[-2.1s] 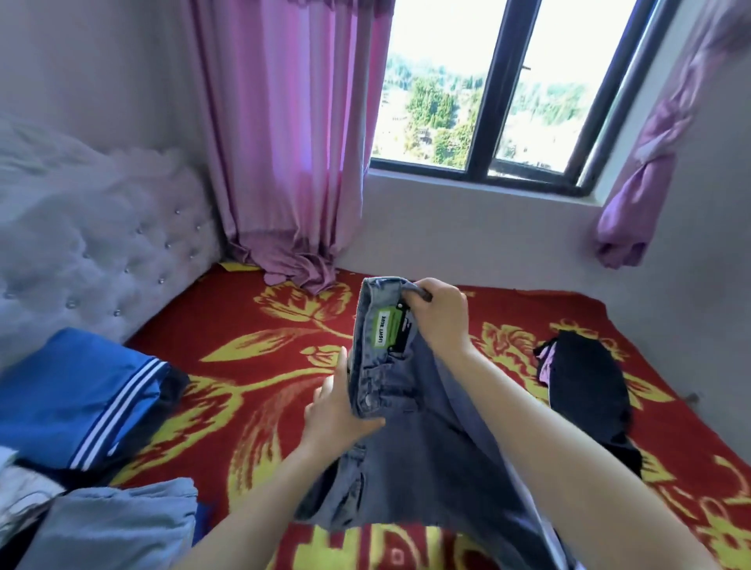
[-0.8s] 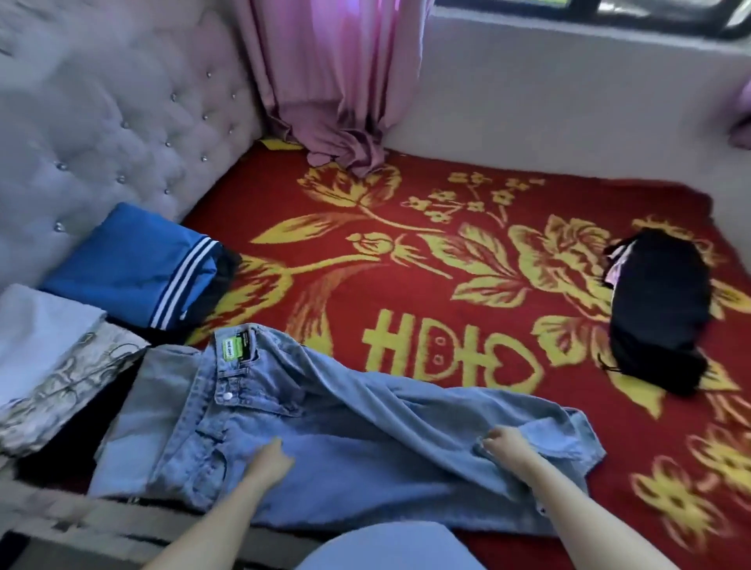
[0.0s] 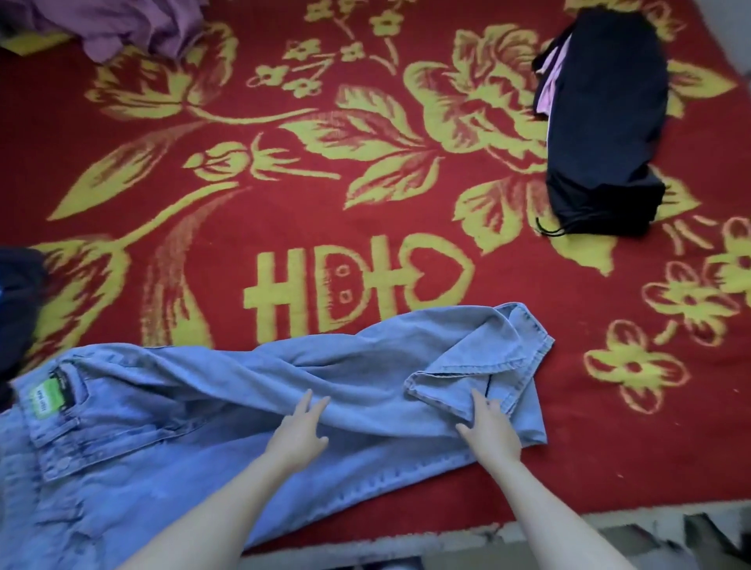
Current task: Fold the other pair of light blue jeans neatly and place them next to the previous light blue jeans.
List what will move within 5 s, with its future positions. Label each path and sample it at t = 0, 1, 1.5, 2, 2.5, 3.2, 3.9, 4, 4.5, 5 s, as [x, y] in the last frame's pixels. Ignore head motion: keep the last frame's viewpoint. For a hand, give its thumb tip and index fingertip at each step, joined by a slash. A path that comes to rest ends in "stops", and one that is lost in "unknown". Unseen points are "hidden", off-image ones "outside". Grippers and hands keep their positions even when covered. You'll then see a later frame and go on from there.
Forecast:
light blue jeans with green tag: [276, 417] [308, 375] [313, 391] [312, 399] [312, 399] [263, 403] [272, 400] [253, 405] [286, 439] [290, 448]
left hand: [321, 433]/[328, 389] [324, 390]/[300, 348] [303, 473]/[279, 435] [277, 525]/[249, 489] [81, 529]/[64, 510] [8, 421]/[3, 390] [27, 391]/[29, 381] [5, 402]/outside outside [56, 532]/[80, 519]
right hand: [459, 419]/[475, 384] [500, 378]/[528, 385] [561, 386]/[565, 391] [542, 393]/[556, 372] [275, 403]/[284, 380] [202, 438]/[216, 418] [223, 465]/[243, 444] [217, 464]/[235, 443] outside/[128, 515] [247, 496]/[264, 462]

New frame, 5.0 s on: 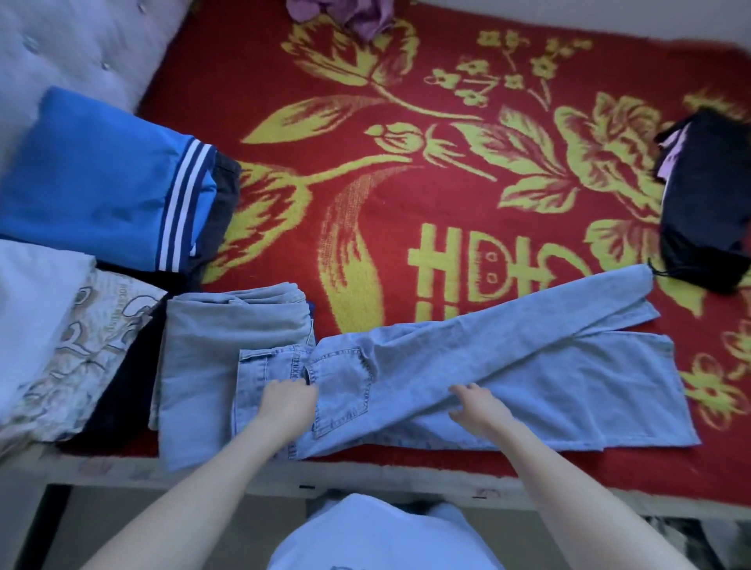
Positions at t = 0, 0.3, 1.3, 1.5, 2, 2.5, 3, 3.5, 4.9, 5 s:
light blue jeans with green tag: [464, 382] [464, 377] [473, 376] [475, 375] [459, 389] [451, 390] [454, 389] [448, 388] [369, 398] [373, 397]
left hand: [300, 394]/[305, 391] [416, 374]/[409, 372] [486, 367]/[482, 374] [492, 370]/[483, 376] [482, 460]/[493, 445] [498, 468]/[489, 433] [500, 475]/[493, 433] [495, 442]/[481, 431] [317, 438]/[309, 399] [315, 437]/[308, 399]
right hand: [450, 405]/[451, 385] [529, 385]/[526, 368] [618, 292]/[617, 288] [650, 299]/[661, 293] [677, 428]/[695, 426] [673, 436]/[682, 449] [692, 422]/[712, 424] [658, 371]/[676, 378] [490, 423]/[506, 412] [490, 422]/[488, 417]

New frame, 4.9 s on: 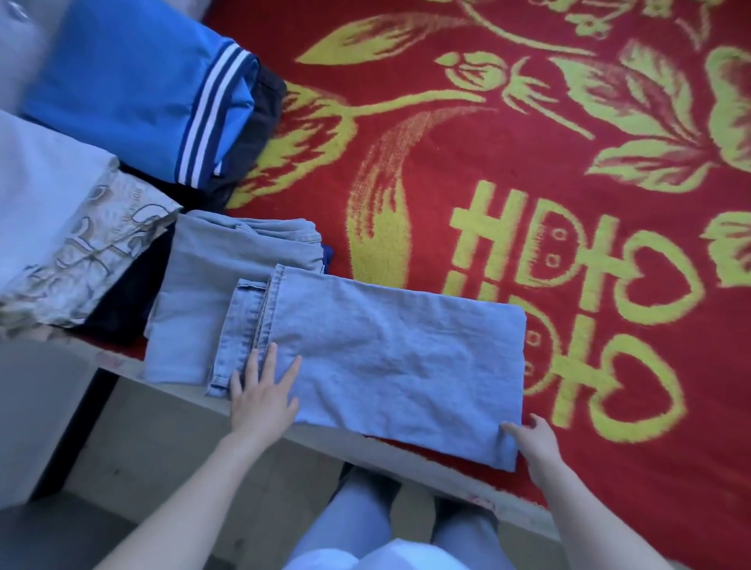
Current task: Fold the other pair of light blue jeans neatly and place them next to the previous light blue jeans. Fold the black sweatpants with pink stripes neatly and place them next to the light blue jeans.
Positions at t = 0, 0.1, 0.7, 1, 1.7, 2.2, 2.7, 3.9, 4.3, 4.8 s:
light blue jeans with green tag: [375, 364] [378, 364] [295, 339] [300, 336] [303, 328] [308, 315] [260, 257] hidden hidden hidden
left hand: [295, 390]/[297, 347] [292, 388]/[296, 348] [237, 333]/[258, 342] [231, 362]/[215, 324] [234, 362]/[268, 350] [237, 373]/[275, 347] [214, 299]/[216, 236] unknown
right hand: [501, 428]/[527, 421] [501, 427]/[500, 421] [245, 382]/[251, 358] [317, 419]/[316, 373] [337, 426]/[336, 368] [315, 472]/[345, 374] [361, 307]/[333, 266] unknown

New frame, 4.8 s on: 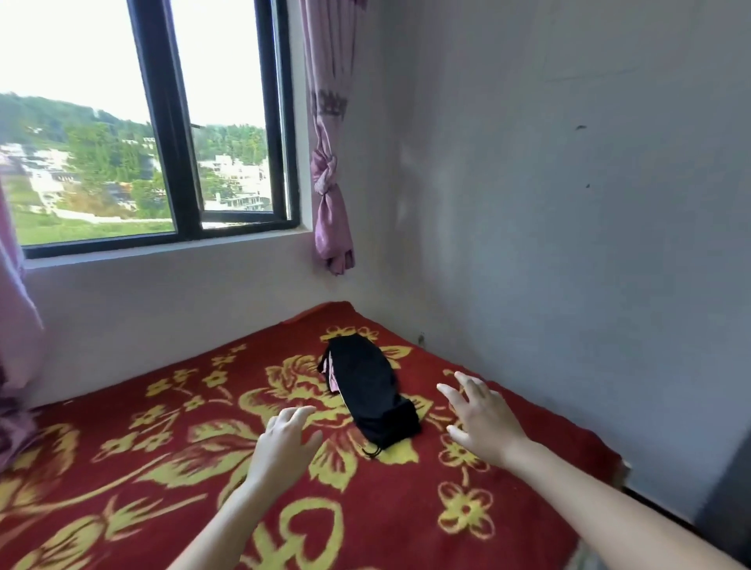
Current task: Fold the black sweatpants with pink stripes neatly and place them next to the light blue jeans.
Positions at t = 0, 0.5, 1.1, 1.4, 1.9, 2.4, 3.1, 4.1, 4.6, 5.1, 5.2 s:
black sweatpants with pink stripes: [367, 388] [367, 388] [367, 388] [367, 388] [367, 388] [367, 388] [371, 382] [439, 485] [455, 431] [410, 392] [385, 397]
left hand: [320, 423]/[313, 397] [376, 411]/[359, 396] [395, 466]/[371, 454] [398, 469]/[373, 459] [400, 466]/[379, 466] [373, 495]/[353, 498] [393, 519]/[375, 530] [439, 422]/[438, 417] [476, 298]/[481, 301] [412, 253]/[426, 255] [384, 255]/[402, 256]
right hand: [443, 419]/[437, 374] [475, 454]/[459, 415] [487, 436]/[472, 413] [472, 434]/[463, 428] [446, 433]/[442, 434] [400, 431]/[388, 421] [423, 462]/[416, 455] [471, 407]/[464, 410] [502, 391]/[504, 349] [484, 395]/[471, 376] [457, 399]/[448, 387]

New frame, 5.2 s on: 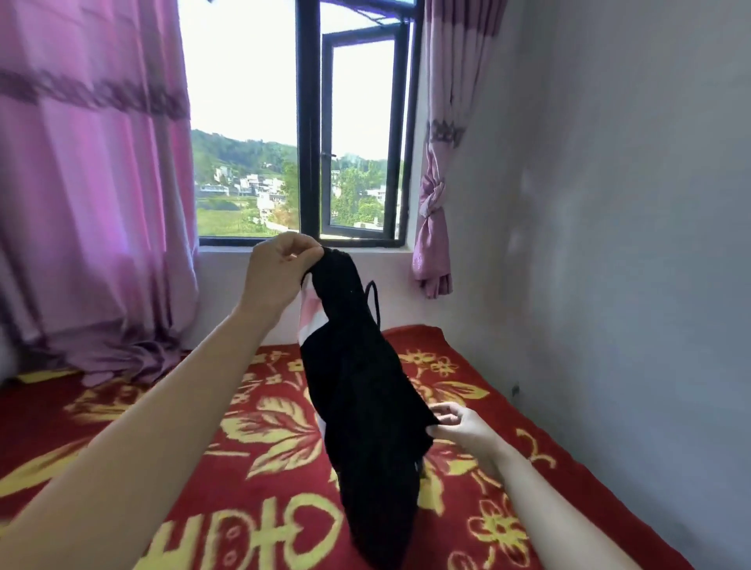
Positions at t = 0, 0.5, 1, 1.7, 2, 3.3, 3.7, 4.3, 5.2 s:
black sweatpants with pink stripes: [370, 411] [173, 455] [165, 507] [255, 406] [293, 342] outside outside outside outside
left hand: [319, 249]/[322, 251] [155, 225]/[159, 229] [118, 231]/[124, 236] [84, 242]/[88, 250] [61, 192]/[56, 193] outside outside outside [257, 559]/[251, 530]
right hand: [418, 432]/[423, 419] [208, 515]/[218, 437] [184, 453]/[164, 472] [352, 319]/[352, 315] [381, 182]/[390, 171] [244, 441]/[244, 441] [104, 474]/[115, 444] outside [343, 521]/[340, 520]

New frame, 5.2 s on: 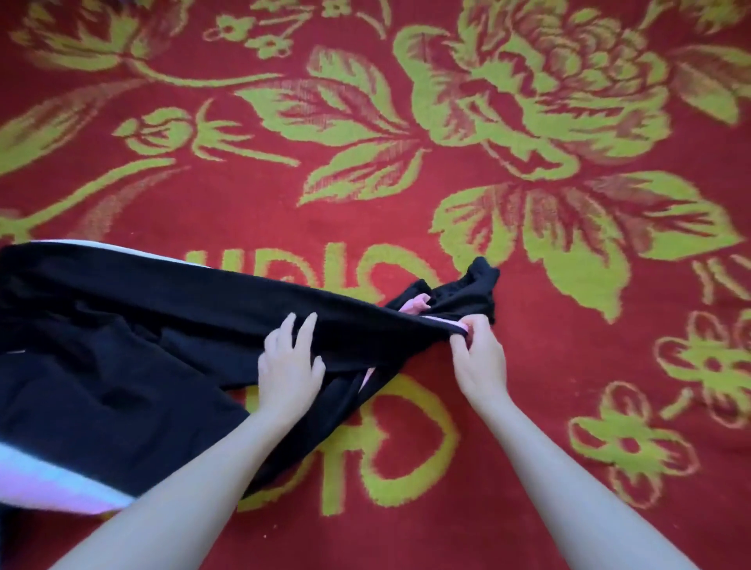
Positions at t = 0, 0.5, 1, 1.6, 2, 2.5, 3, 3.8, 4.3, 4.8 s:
black sweatpants with pink stripes: [211, 364] [256, 362] [270, 348] [253, 352] [247, 380] [269, 357] [277, 362] [275, 352] [268, 353] [256, 382]
left hand: [316, 352]/[306, 309] [344, 313]/[356, 314] [328, 306]/[295, 264] [278, 483]/[275, 463] [282, 491]/[297, 462] [268, 479]/[256, 426] [260, 471]/[261, 441] [213, 448]/[227, 396] [204, 455]/[211, 433] [207, 516]/[200, 530]
right hand: [455, 330]/[449, 330] [534, 355]/[518, 353] [515, 252]/[536, 215] [428, 345]/[432, 304] [590, 404]/[591, 373] [541, 415]/[577, 409] [661, 497]/[650, 475] [578, 395]/[612, 380] [580, 453]/[598, 441] [624, 508]/[644, 493]

